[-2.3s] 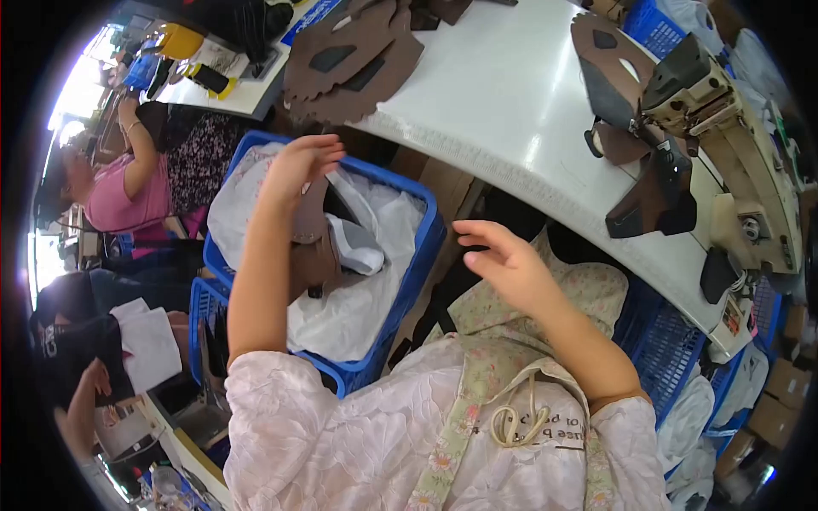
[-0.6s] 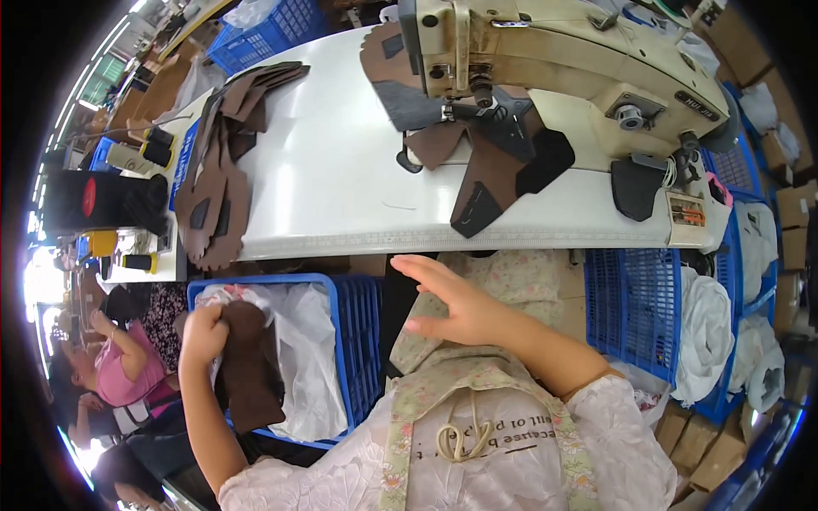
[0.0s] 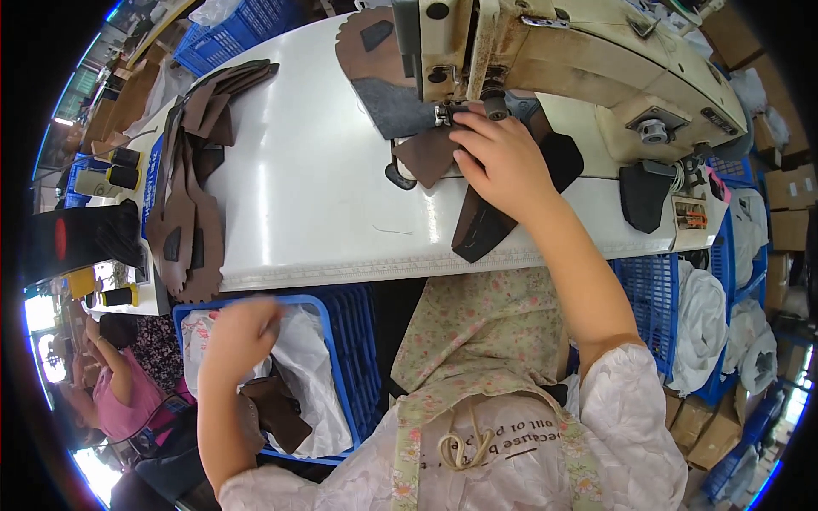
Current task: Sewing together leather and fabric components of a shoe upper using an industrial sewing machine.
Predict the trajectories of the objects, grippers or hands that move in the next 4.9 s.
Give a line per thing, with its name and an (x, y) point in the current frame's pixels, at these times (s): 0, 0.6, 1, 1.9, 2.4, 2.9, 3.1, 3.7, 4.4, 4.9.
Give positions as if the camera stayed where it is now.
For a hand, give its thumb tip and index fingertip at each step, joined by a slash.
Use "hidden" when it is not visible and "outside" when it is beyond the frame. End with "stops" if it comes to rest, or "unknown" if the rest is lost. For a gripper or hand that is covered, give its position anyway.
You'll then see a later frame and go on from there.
flat brown leather shoe upper with dark panels: (441, 125) (433, 136) stops
left hand: (271, 324)/(278, 316) (399, 156)/(398, 120) (400, 166)/(396, 128) (400, 157)/(396, 119) (396, 153)/(396, 118) (402, 125)/(393, 115) (400, 125)/(390, 117) (400, 131)/(391, 118) (399, 125)/(396, 102) (400, 121)/(396, 101)
right hand: (457, 156)/(459, 137) (439, 174)/(457, 142) (440, 185)/(457, 148) (444, 177)/(458, 142) (454, 178)/(458, 151) (444, 177)/(435, 162) (449, 180)/(435, 165) (448, 181)/(441, 167) (442, 182)/(432, 165) (442, 181)/(432, 163)

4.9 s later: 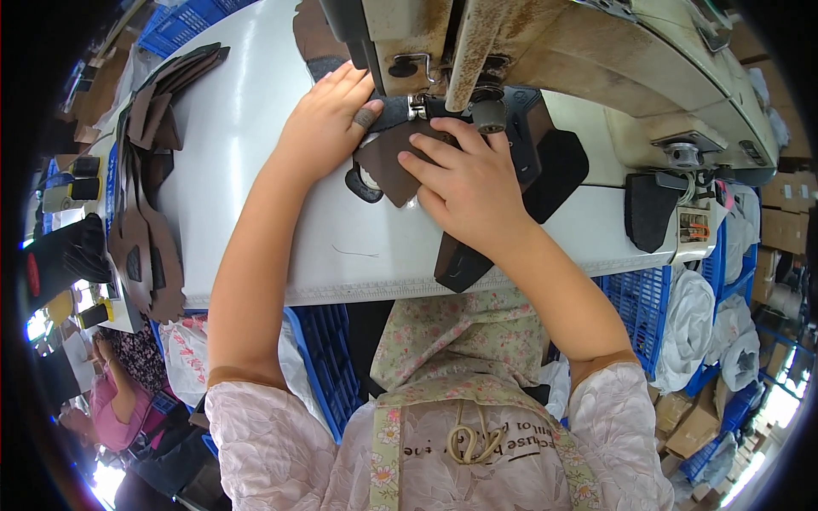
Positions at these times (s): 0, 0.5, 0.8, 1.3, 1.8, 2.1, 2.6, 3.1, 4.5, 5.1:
gray sewing machine handwheel: hidden hidden hidden hidden (740, 151) (752, 145) (750, 148) (784, 157) hidden hidden
left hand: (376, 106)/(372, 81) (374, 108)/(373, 85) (382, 107)/(384, 84) (406, 124)/(383, 85) (388, 115)/(371, 76) (386, 115)/(370, 77) (381, 119)/(366, 81) (376, 116)/(362, 78) (345, 161)/(378, 128) (344, 153)/(395, 118)
right hand: (423, 185)/(412, 161) (421, 184)/(410, 162) (431, 181)/(420, 158) (483, 171)/(446, 152) (760, 166)/(765, 164) (767, 181)/(751, 163) (769, 162)/(751, 147) (749, 172)/(752, 159) (443, 149)/(435, 127) (463, 153)/(435, 131)

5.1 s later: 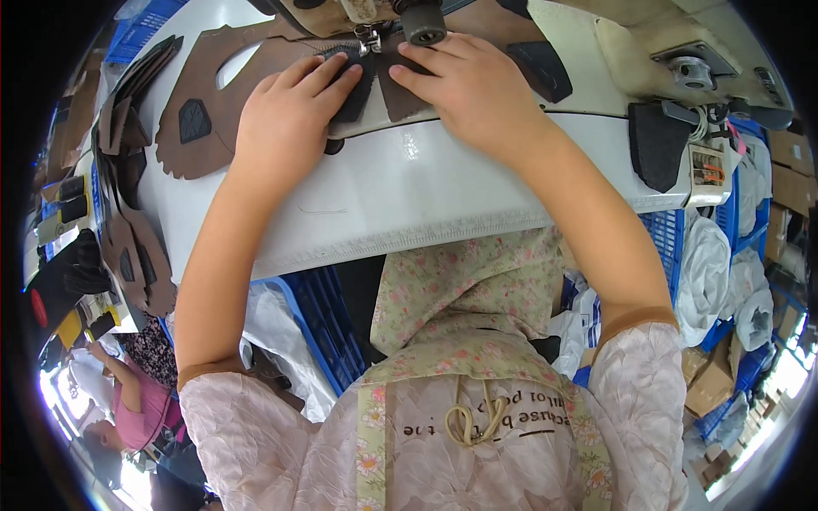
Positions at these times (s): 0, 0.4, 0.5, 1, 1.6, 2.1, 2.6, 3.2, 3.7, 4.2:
flat brown leather shoe upper with dark panels: (371, 66) (369, 66) (368, 64) (372, 67) (372, 68) (373, 64) (367, 56) (356, 54) (352, 50) (338, 45)
left hand: (305, 109)/(354, 64) (306, 111)/(352, 65) (307, 109)/(354, 64) (320, 112)/(349, 78) (330, 113)/(353, 74) (323, 127)/(349, 84) (327, 125)/(350, 84) (325, 125)/(349, 96) (338, 107)/(353, 80) (347, 85)/(353, 67)
right hand: (434, 89)/(398, 69) (424, 90)/(401, 72) (424, 90)/(401, 73) (431, 97)/(405, 79) (432, 102)/(408, 82) (435, 104)/(414, 86) (435, 96)/(415, 77) (436, 88)/(413, 74) (426, 73)/(415, 63) (412, 60)/(416, 49)

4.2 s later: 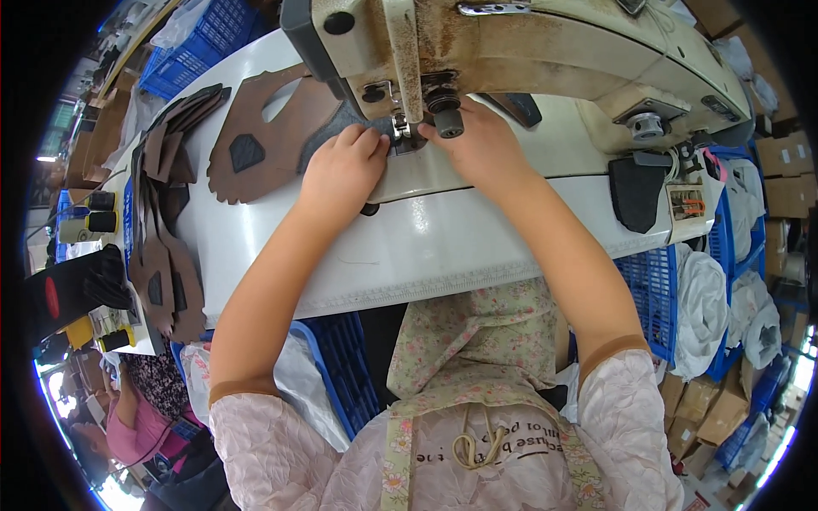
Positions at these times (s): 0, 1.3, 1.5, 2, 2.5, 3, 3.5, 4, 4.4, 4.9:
flat brown leather shoe upper with dark panels: (371, 123) (333, 122) (332, 121) (332, 121) (331, 117) (325, 117) (318, 115) (287, 131) (305, 114) (332, 104)
orange-handled thread snips: (688, 204) (688, 204) (688, 204) (688, 204) (688, 204) (688, 204) (688, 204) (676, 204) (610, 236) (387, 148)
left hand: (377, 157)/(382, 142) (377, 146)/(380, 136) (377, 145)/(379, 136) (378, 144)/(379, 137) (380, 142)/(382, 135) (363, 150)/(381, 129) (357, 153)/(379, 129) (344, 151)/(371, 122) (363, 144)/(367, 122) (396, 146)/(395, 118)
right hand: (430, 139)/(433, 129) (427, 130)/(428, 126) (427, 130)/(429, 127) (430, 131)/(429, 125) (435, 134)/(431, 124) (754, 152)/(749, 147) (743, 77)/(735, 85) (683, 209)/(682, 202) (641, 205)/(578, 185) (330, 154)/(403, 55)

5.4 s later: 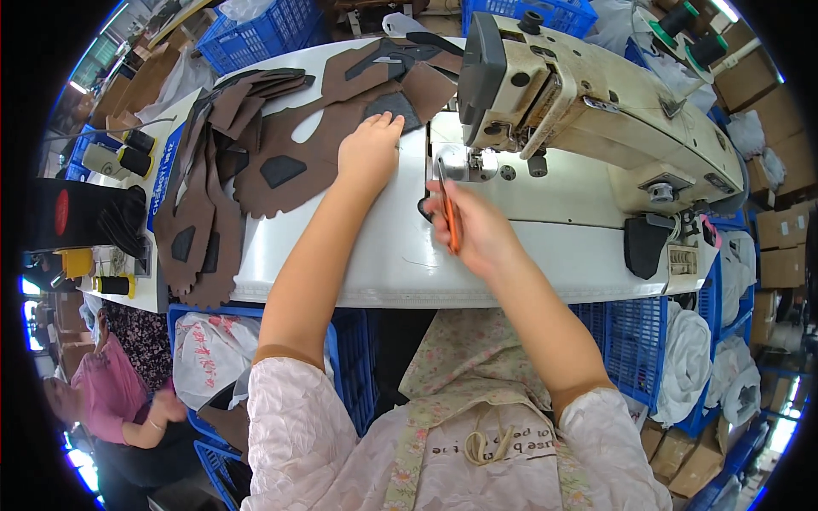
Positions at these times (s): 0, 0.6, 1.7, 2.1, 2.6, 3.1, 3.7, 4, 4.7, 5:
flat brown leather shoe upper with dark panels: (364, 105) (355, 111) (111, 73) (243, 150) (261, 158) stops
assembled brown boot upper with eyelets: (227, 419) (227, 419) (227, 419) (227, 419) (167, 370) (177, 380) (243, 377) (247, 375) (264, 384) (315, 377)
orange-handled thread snips: (447, 207) (435, 160) (489, 185) (490, 188) (507, 200) (536, 217) (566, 232) (563, 232) (298, 361) (303, 370)
right hand: (453, 178)/(431, 192) (439, 138)/(423, 144) (491, 158)/(466, 158) (487, 163)/(472, 159) (505, 176)/(490, 169) (539, 193)/(522, 183) (561, 209)/(543, 197) (559, 207)/(542, 196) (292, 350)/(293, 335) (300, 375)/(297, 348)

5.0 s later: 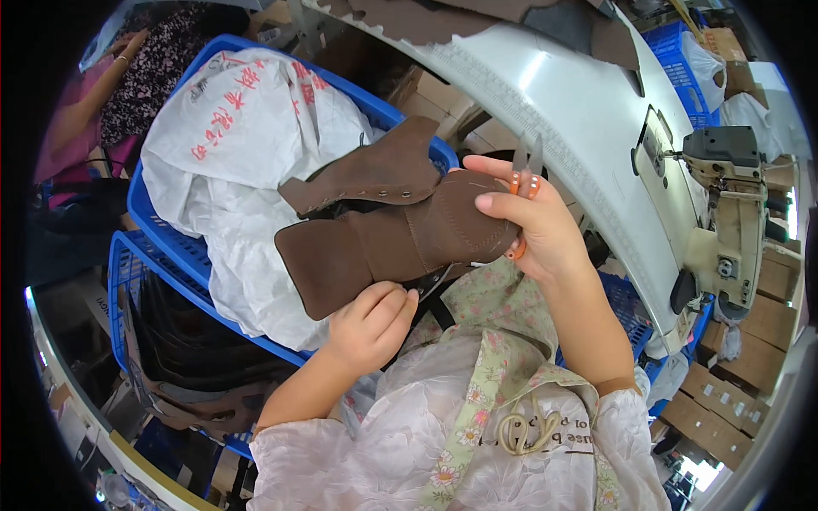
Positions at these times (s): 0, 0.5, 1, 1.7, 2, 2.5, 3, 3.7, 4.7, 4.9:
orange-handled thread snips: (523, 192) (523, 223) (510, 228) (691, 329) (677, 317) (686, 336) (686, 336) hidden hidden hidden
left hand: (408, 304)/(412, 298) (407, 304)/(411, 303) (392, 311)/(396, 308) (232, 221)/(226, 217) (395, 90)/(394, 81) (617, 166)/(612, 163) (646, 349)/(639, 342) (627, 447)/(626, 445) (592, 467)/(590, 464) (585, 471)/(584, 467)
right hand: (482, 195)/(470, 165) (495, 237)/(470, 194) (468, 244)/(443, 195) (676, 315)/(689, 308) (663, 314)/(673, 308) (542, 418)/(540, 411) (517, 473)/(514, 469) outside (624, 471)/(616, 473) (621, 469)/(613, 471)

